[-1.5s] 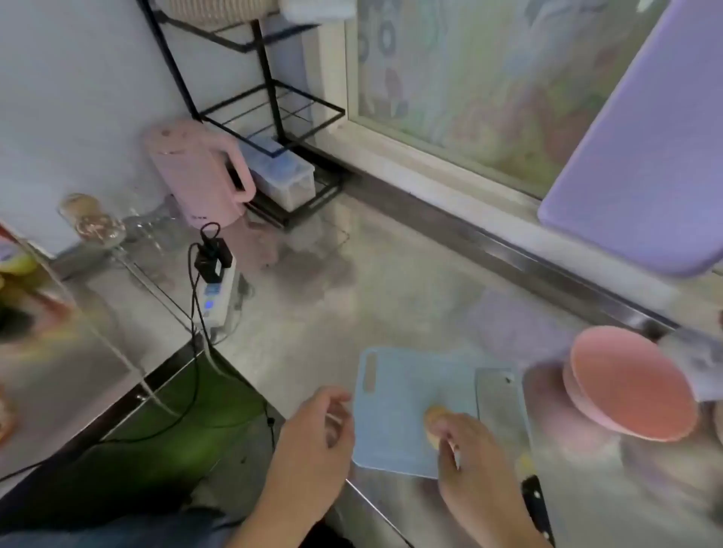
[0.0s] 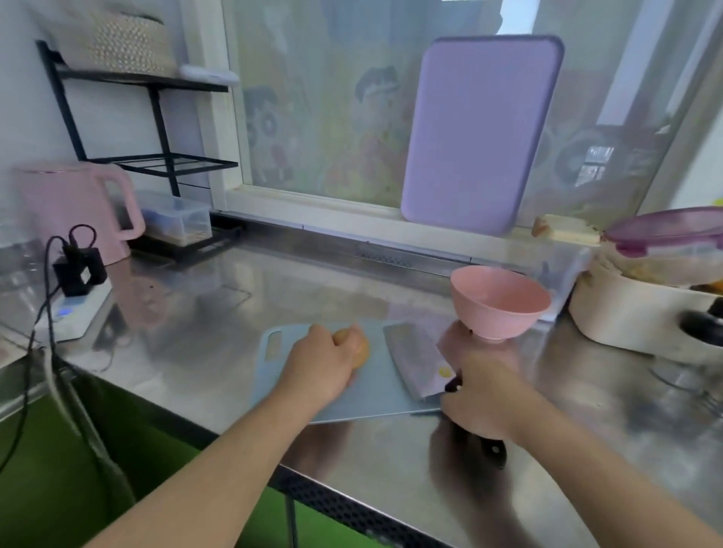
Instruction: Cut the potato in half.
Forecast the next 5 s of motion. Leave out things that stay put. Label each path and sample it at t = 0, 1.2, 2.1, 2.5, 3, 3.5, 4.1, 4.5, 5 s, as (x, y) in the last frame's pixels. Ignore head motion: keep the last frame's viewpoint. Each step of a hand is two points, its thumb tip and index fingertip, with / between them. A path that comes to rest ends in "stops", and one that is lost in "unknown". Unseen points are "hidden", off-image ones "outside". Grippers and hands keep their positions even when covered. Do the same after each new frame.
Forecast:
cleaver with black handle: (435, 376) (401, 337) (388, 342) (388, 345) (387, 348) (374, 343) (351, 331) (362, 343) (413, 331)
left hand: (354, 321)/(338, 348) (349, 338)/(348, 342) (350, 337)/(344, 347) (350, 336)/(344, 345) (350, 335)/(342, 345) (348, 338)/(341, 348) (348, 339)/(344, 348) (345, 339)/(346, 334) (373, 356)/(357, 337)
right hand: (458, 399)/(462, 394) (416, 339)/(417, 353) (401, 341)/(409, 359) (397, 344)/(410, 360) (397, 359)/(412, 368) (397, 379)/(404, 368) (350, 370)/(354, 377) (367, 365)/(371, 374) (419, 335)/(421, 351)

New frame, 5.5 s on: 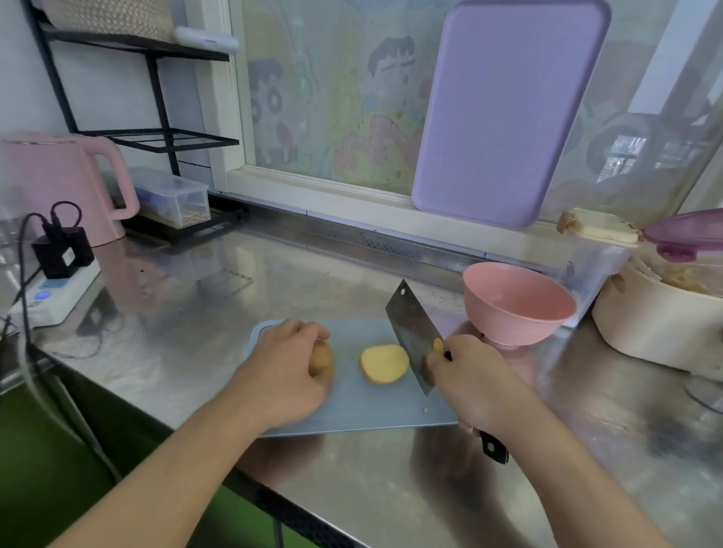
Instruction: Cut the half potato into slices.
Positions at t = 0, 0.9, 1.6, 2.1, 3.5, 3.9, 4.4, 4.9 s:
cleaver with black handle: (429, 351) (437, 351) (424, 356) (423, 355) (418, 341) (422, 343) (426, 346) (414, 345)
yellow potato half: (384, 364) (394, 363) (407, 345) (401, 354) (397, 369) stops
left hand: (334, 368)/(331, 328) (377, 332)/(356, 365) (413, 364)/(392, 329) (396, 335)/(384, 328) (387, 335)/(382, 339) (386, 335)/(383, 341) stops
right hand: (436, 355)/(441, 375) (447, 358)/(458, 379) (432, 363)/(435, 382) (430, 360)/(432, 380) (424, 324)/(427, 341) (438, 340)/(437, 364) (441, 336)/(438, 359) (433, 339)/(427, 359)

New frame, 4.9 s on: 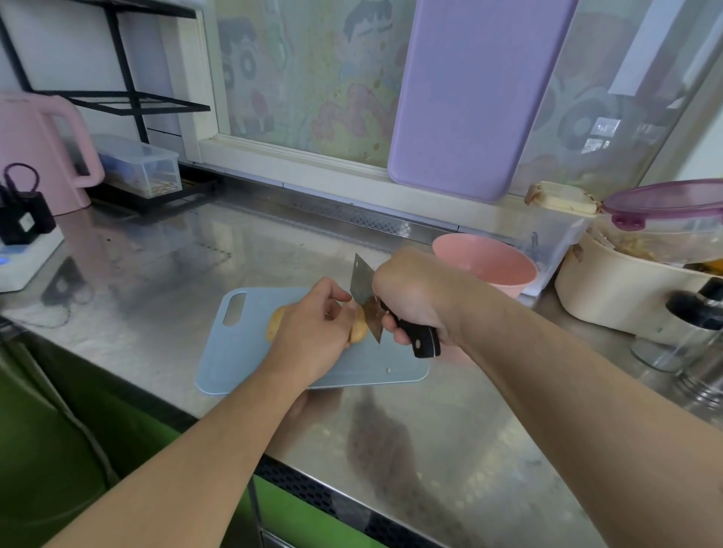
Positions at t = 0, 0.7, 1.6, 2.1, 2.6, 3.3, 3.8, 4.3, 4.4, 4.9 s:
cleaver with black handle: (375, 303) (368, 312) (376, 297) (373, 311) (361, 304) (363, 307) (369, 297) (364, 299) (360, 300) (357, 298)
right hand: (394, 299)/(386, 314) (380, 315)/(380, 332) (392, 293)/(394, 310) (375, 326)/(389, 328) (379, 298)/(373, 307) (369, 343)/(368, 341) (386, 288)/(381, 310) (367, 318)/(375, 322) (369, 352)/(378, 326) (352, 329)/(362, 346)

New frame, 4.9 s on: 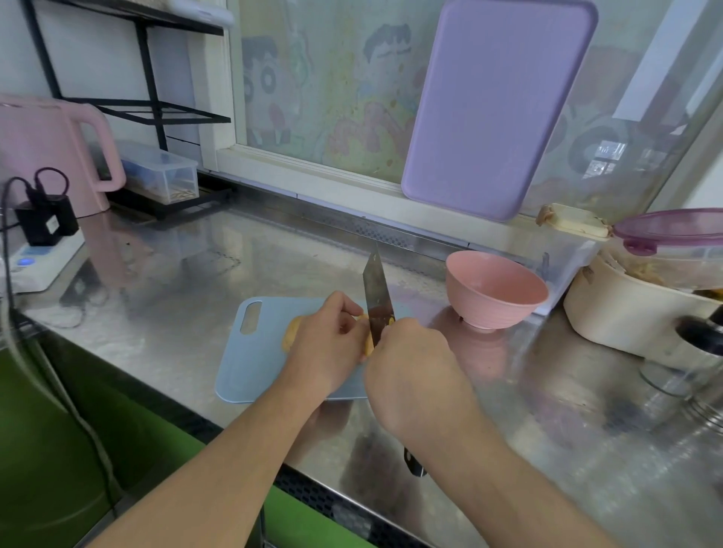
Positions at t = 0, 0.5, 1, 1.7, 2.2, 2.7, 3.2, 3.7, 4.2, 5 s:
cleaver with black handle: (381, 313) (375, 302) (370, 296) (368, 313) (417, 309) (424, 323) (415, 326) stops
yellow potato half: (367, 339) (366, 342) (365, 345) (374, 339) (380, 335) (383, 334) (387, 334) (378, 339) (370, 345) (359, 350)
left hand: (366, 315)/(359, 319) (364, 326)/(362, 325) (358, 329)/(360, 326) (366, 319)/(364, 318) (363, 331)/(372, 318) (388, 341)/(382, 306) (402, 360)/(393, 303) (388, 354)/(385, 331) (385, 356)/(393, 328) (342, 359)/(376, 323)
right hand: (374, 343)/(386, 361) (378, 341)/(380, 344) (387, 336)/(385, 351) (380, 352)/(377, 356) (433, 308)/(428, 330) (437, 320)/(433, 344) (432, 322)/(435, 353) (424, 317)/(430, 349) (426, 321)/(430, 355) (428, 321)/(426, 354)

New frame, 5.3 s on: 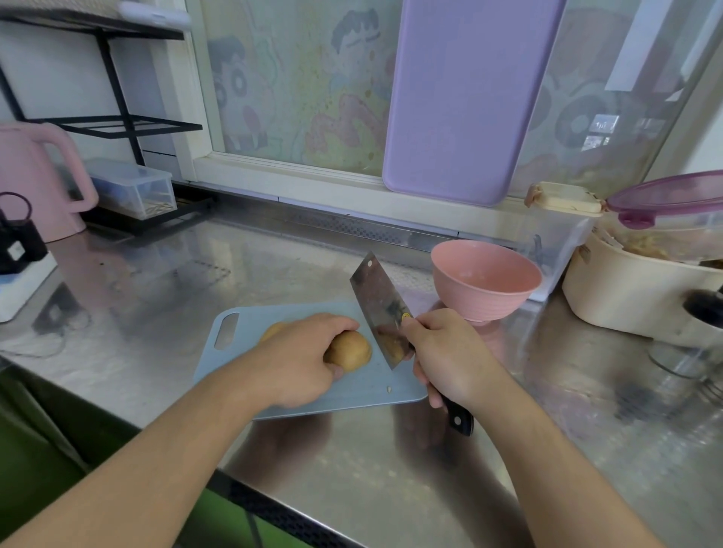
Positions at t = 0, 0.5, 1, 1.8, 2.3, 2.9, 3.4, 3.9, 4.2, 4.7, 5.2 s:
cleaver with black handle: (395, 323) (403, 322) (397, 327) (395, 328) (395, 327) (394, 327) (398, 323) (407, 308) (398, 324) stops
yellow potato half: (348, 351) (361, 344) stops
left hand: (340, 362)/(358, 316) (363, 358)/(365, 315) (369, 338)/(367, 312) (373, 336)/(366, 312) (376, 344)/(365, 314) (369, 341)/(367, 312) (362, 334)/(368, 318) (359, 331)/(363, 327) (359, 334)/(367, 322) (358, 335)/(364, 329) (361, 336)/(363, 327)
right hand: (412, 317)/(417, 356) (417, 324)/(425, 349) (411, 334)/(416, 359) (413, 336)/(421, 358) (412, 336)/(420, 358) (410, 334)/(418, 360) (414, 318)/(416, 349) (421, 310)/(418, 341) (411, 325)/(409, 343) (408, 327)/(409, 352) (413, 326)/(417, 361)

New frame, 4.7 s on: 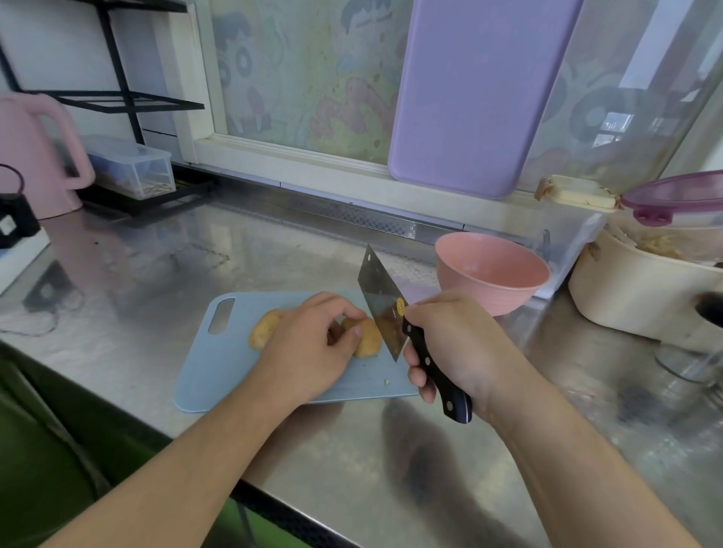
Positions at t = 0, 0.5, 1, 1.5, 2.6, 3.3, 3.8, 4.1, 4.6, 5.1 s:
right hand: (409, 319)/(409, 344) (415, 318)/(417, 354) (416, 316)/(414, 349) (410, 310)/(403, 339) (405, 315)/(403, 347) (399, 320)/(408, 356) (403, 304)/(407, 338) (408, 306)/(420, 351) (404, 312)/(401, 341) (402, 311)/(405, 347)

